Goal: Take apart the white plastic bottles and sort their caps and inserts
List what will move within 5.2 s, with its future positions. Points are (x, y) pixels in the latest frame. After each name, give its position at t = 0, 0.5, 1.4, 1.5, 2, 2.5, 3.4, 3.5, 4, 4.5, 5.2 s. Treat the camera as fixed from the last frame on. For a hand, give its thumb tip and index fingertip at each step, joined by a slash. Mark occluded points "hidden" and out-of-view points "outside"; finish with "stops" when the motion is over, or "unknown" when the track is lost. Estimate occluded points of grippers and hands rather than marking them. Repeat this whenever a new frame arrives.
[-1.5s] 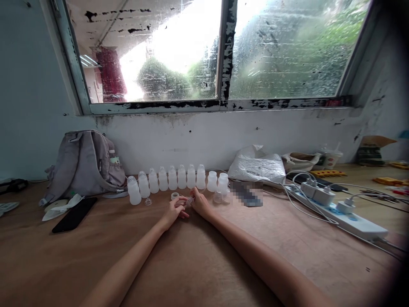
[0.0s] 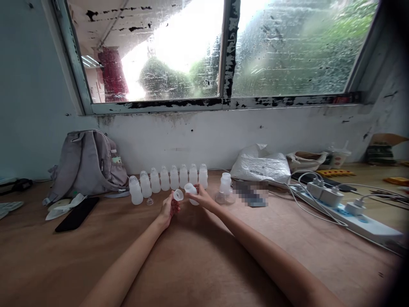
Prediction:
white plastic baby bottle: (192, 194) (186, 199) (186, 199) (186, 200) (186, 201) (185, 202) (181, 201) (179, 202) (186, 207) (191, 209) (191, 208)
white screw ring: (178, 195) (175, 197) (175, 196) (176, 197) (175, 198) (177, 199) (176, 187) (177, 187) (191, 194) (196, 198) (198, 196)
clear silicone nipple: (177, 196) hidden hidden hidden hidden hidden (175, 182) (176, 182) (192, 189) (200, 193) (200, 191)
clear dome cap: (220, 198) (220, 198) (220, 198) (220, 198) (220, 198) (220, 198) (220, 198) (220, 198) (214, 185) (205, 187) (202, 190)
left hand: (173, 191)/(178, 198) (173, 192)/(173, 198) (175, 196)/(170, 191) (175, 195)/(170, 191) (173, 194)/(170, 192) (176, 194)/(177, 193) (181, 194)/(183, 191) (180, 194)/(182, 193) (189, 201)/(188, 196) (193, 205)/(193, 200) (193, 204)/(193, 199)
right hand: (188, 193)/(193, 187) (183, 203)/(185, 193) stops

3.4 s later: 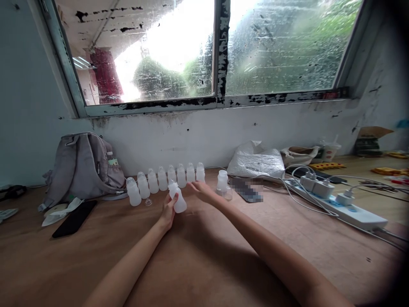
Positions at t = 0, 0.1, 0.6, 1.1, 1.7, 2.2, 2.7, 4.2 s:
white plastic baby bottle: (178, 200) (177, 201) (184, 206) (188, 207) (189, 206) (189, 205) (188, 204) (210, 176)
white screw ring: (173, 187) (174, 186) (188, 193) (194, 196) (195, 195) (196, 197) (193, 191) (211, 169)
clear silicone nipple: (172, 182) (173, 181) (190, 188) (197, 191) (198, 189) hidden hidden hidden
clear dome cap: (217, 195) (217, 195) (211, 183) (202, 186) (199, 189) (200, 193) (195, 186) (211, 165)
left hand: (178, 193)/(181, 191) (177, 194)/(179, 192) (186, 200)/(186, 195) (191, 203)/(191, 198) (191, 203)/(191, 198) (192, 206)/(191, 200) (184, 198)/(184, 194) (168, 201)/(167, 192)

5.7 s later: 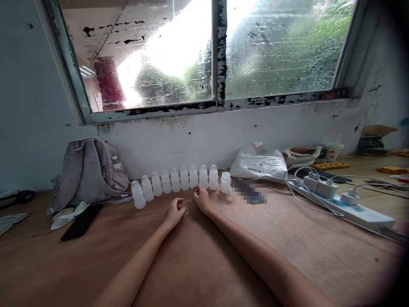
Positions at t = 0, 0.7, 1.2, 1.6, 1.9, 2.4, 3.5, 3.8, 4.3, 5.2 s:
white screw ring: hidden hidden (200, 196) (198, 198) (193, 200) (184, 205) (183, 203) (186, 201) (188, 201) (180, 198)
clear silicone nipple: (186, 211) (184, 205) (185, 209) (185, 209) (183, 209) (182, 209) (182, 206) (184, 204) (185, 203) (177, 200)
left hand: (183, 209)/(184, 201) (184, 207)/(184, 200) (185, 210)/(185, 203) (185, 210)/(185, 201) (176, 201)/(176, 197) (175, 202)/(175, 198) (178, 200)/(181, 199) (182, 207)/(186, 199) (184, 204)/(184, 199) (177, 196)/(178, 198)
right hand: (196, 194)/(193, 191) (200, 195)/(199, 189) (202, 190)/(198, 191) (197, 194)/(198, 195) (190, 200)/(190, 197) (185, 213)/(180, 201) (187, 203)/(184, 201) (188, 200)/(186, 197) (190, 198)/(189, 195) (217, 179)/(229, 171)

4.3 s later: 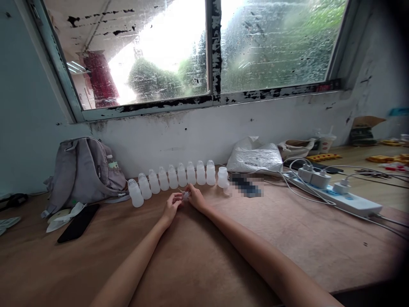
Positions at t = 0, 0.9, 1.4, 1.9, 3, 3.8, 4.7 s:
white plastic baby bottle: (222, 177) (222, 177) (196, 190) (187, 196) stops
white screw ring: (185, 197) (178, 194) (177, 193) (178, 195) stops
clear silicone nipple: (183, 199) (175, 196) (173, 195) hidden hidden hidden hidden
left hand: (182, 200)/(182, 195) (175, 193)/(176, 194) (173, 192)/(174, 195) (178, 195)/(176, 193) (177, 194)/(172, 191) (178, 194)/(175, 192) (182, 198)/(180, 193)
right hand: (188, 194)/(186, 191) (214, 174)/(226, 166) (196, 193)/(195, 183) (188, 201)/(183, 189) stops

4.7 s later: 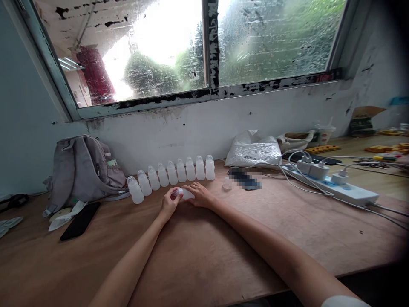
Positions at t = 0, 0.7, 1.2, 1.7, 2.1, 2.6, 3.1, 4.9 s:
white screw ring: (180, 193) (178, 186) (184, 184) (186, 185) (192, 185) (196, 185) (196, 186) (185, 180)
clear silicone nipple: hidden (175, 182) (183, 180) (185, 181) (192, 180) (197, 181) hidden hidden
clear dome cap: (227, 186) (227, 186) (227, 186) (213, 174) (199, 172) (200, 177) (199, 181) (188, 176)
left hand: (182, 194)/(180, 189) (184, 194)/(181, 187) (186, 198)/(183, 185) (194, 202)/(185, 190) (191, 200)/(194, 196) (187, 196)/(190, 192) (188, 197)/(189, 192) (171, 188)/(177, 185)
right hand: (187, 200)/(182, 187) (184, 187)/(182, 185) (205, 181)/(204, 176) (215, 175)/(212, 172) (206, 170)/(200, 166) (203, 176)/(197, 172) (201, 180)/(197, 178) (181, 190)/(186, 175)

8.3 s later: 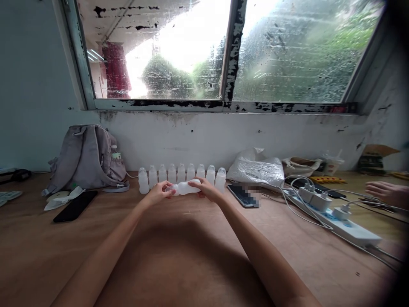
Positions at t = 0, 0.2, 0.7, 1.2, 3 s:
capped white plastic baby bottle: (186, 188) (187, 188) (186, 201) stops
left hand: (176, 191)/(176, 188) (176, 189)/(176, 188) (175, 194)/(175, 203) (186, 208)/(181, 204) (179, 195)/(179, 212)
right hand: (192, 181)/(192, 184) (191, 183)/(190, 186) (190, 192)/(191, 196) (196, 190)/(196, 196) (198, 188)/(196, 193)

